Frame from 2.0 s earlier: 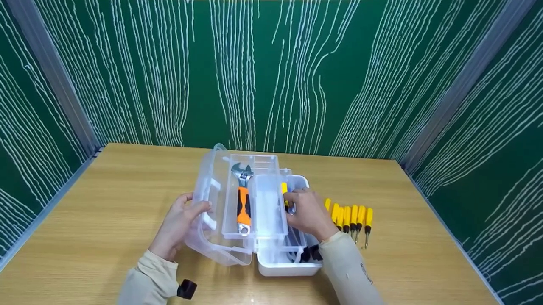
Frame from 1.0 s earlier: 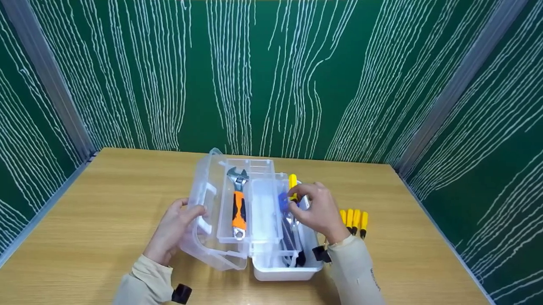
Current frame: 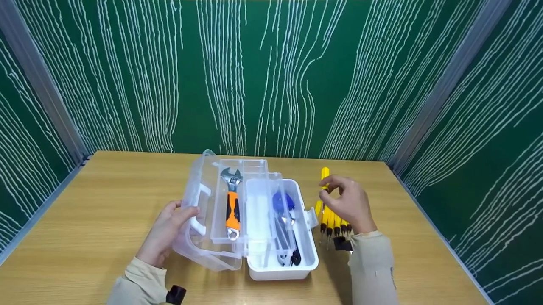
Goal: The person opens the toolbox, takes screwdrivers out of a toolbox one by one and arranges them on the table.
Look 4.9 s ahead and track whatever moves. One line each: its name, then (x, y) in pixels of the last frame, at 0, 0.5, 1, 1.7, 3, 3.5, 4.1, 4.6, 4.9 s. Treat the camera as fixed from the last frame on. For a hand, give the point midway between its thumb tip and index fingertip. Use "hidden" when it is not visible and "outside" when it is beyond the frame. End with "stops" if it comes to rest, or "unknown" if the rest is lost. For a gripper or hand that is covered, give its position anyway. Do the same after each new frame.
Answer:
clear and white plastic toolbox: (251, 221) (251, 221) (251, 222) (250, 221) (251, 221) (255, 221) (258, 220) (263, 220) (265, 220)
yellow-handled screwdriver: (325, 184) (351, 187) (368, 198) (368, 218) (366, 224) stops
left hand: (206, 203) (206, 203) (206, 205) (206, 204) (204, 203) (206, 205) (210, 197) (225, 208) (235, 213)
right hand: (332, 187) (356, 188) (373, 199) (373, 217) (377, 216) (373, 201) (344, 190) (334, 191) (334, 193)

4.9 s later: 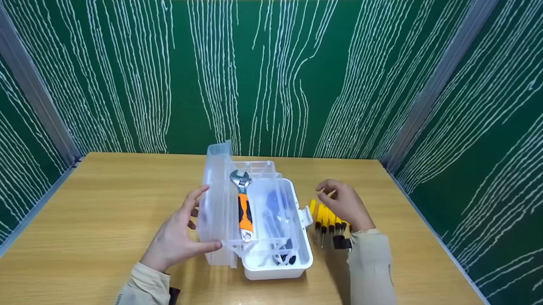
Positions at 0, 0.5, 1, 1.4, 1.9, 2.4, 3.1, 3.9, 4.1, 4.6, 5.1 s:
clear and white plastic toolbox: (258, 219) (261, 219) (262, 219) (266, 219) (268, 218) (272, 220) stops
left hand: (228, 213) (236, 217) (242, 227) (251, 228) (257, 229) (278, 232) (284, 238) (274, 233) (269, 226) stops
right hand: (328, 191) (327, 193) (327, 194) (327, 194) (328, 195) (329, 194) (323, 210) (317, 217) (317, 217) (315, 216) (311, 216)

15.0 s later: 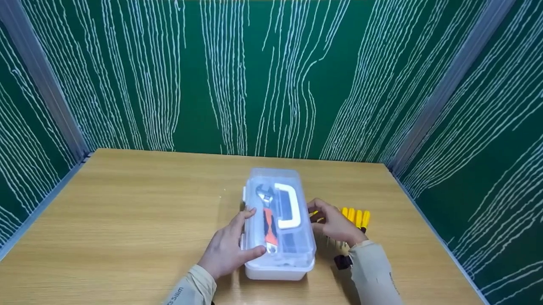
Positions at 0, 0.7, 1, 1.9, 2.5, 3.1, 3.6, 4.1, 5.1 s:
clear and white plastic toolbox: (278, 223) (278, 223) (278, 223) (276, 223) (256, 226) (251, 227) (251, 227) (251, 227) (256, 213)
left hand: (273, 225) (273, 225) (273, 225) (269, 231) (236, 228) (227, 229) (229, 227) (228, 227) (221, 207)
right hand: (313, 216) (313, 216) (313, 216) (311, 217) (307, 228) (302, 221) (307, 202) (305, 195) (311, 195)

